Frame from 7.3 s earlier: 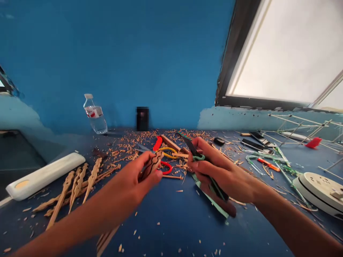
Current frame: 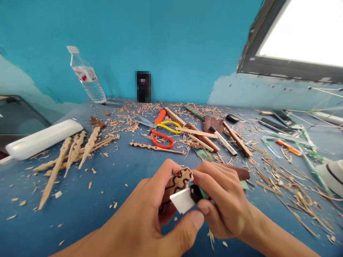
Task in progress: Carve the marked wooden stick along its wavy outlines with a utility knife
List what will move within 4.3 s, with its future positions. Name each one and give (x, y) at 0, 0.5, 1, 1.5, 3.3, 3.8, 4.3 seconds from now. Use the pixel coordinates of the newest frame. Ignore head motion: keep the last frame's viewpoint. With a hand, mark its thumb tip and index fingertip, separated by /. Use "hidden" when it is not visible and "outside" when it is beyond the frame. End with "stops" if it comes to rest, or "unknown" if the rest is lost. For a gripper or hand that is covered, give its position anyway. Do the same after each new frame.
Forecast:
wooden stick with black wavy outlines: (173, 187) (171, 193) (176, 193) (161, 191) hidden (151, 142) hidden
green and black utility knife: (199, 193) (198, 199) (193, 204) (192, 194) (213, 134) (194, 140) (202, 134)
left hand: (203, 207)/(191, 194) (205, 219)/(181, 208) (196, 211)/(183, 213) (194, 204)/(175, 195) unknown
right hand: (198, 202)/(187, 183) (200, 211)/(185, 193) (193, 211)/(183, 199) (198, 206)/(183, 194) (202, 144)/(186, 130) (186, 144)/(178, 139) (193, 140)/(182, 127)

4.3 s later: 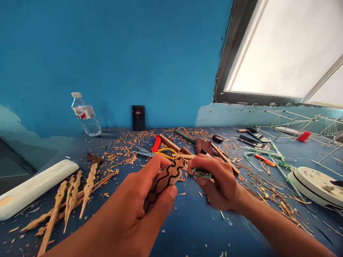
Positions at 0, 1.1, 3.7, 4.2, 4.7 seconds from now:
wooden stick with black wavy outlines: hidden (167, 180) hidden hidden (177, 193)
green and black utility knife: (203, 173) (194, 176) (200, 196) (206, 193) (216, 187)
right hand: (196, 178)/(188, 169) (189, 177)/(180, 169) (197, 202)/(191, 185) unknown

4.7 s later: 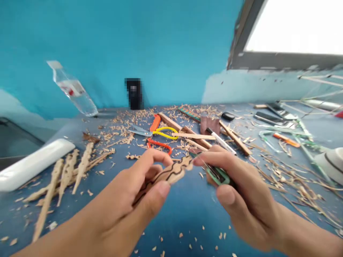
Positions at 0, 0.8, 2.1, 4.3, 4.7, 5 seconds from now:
wooden stick with black wavy outlines: (163, 178) hidden hidden hidden (165, 184) (145, 152)
green and black utility knife: (217, 176) hidden (187, 141) (177, 185) (203, 198) (215, 152)

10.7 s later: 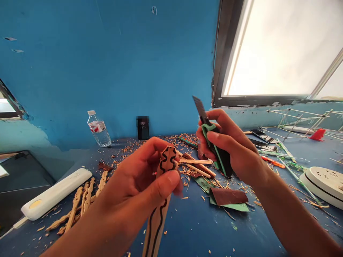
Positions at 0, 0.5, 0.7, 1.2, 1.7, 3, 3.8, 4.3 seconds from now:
wooden stick with black wavy outlines: (161, 202) (164, 216) (131, 220) (120, 227) (127, 220) (174, 218) (182, 217) (176, 182)
green and black utility knife: (216, 145) (209, 175) (209, 175) (205, 172) (206, 173) (215, 203) (210, 226) (204, 181)
left hand: (177, 171)/(176, 169) (183, 180)/(178, 163) (146, 169)/(168, 161) (140, 151)/(176, 180) (148, 147)/(177, 172) (177, 187)/(187, 185) (185, 188)/(190, 190) (222, 210)/(194, 173)
right hand: (206, 132)/(203, 128) (189, 171)/(187, 164) (189, 173)/(186, 165) (188, 167)/(185, 159) (188, 167)/(184, 162) (197, 208)/(200, 211) (191, 237)/(198, 238) (196, 170)/(202, 182)

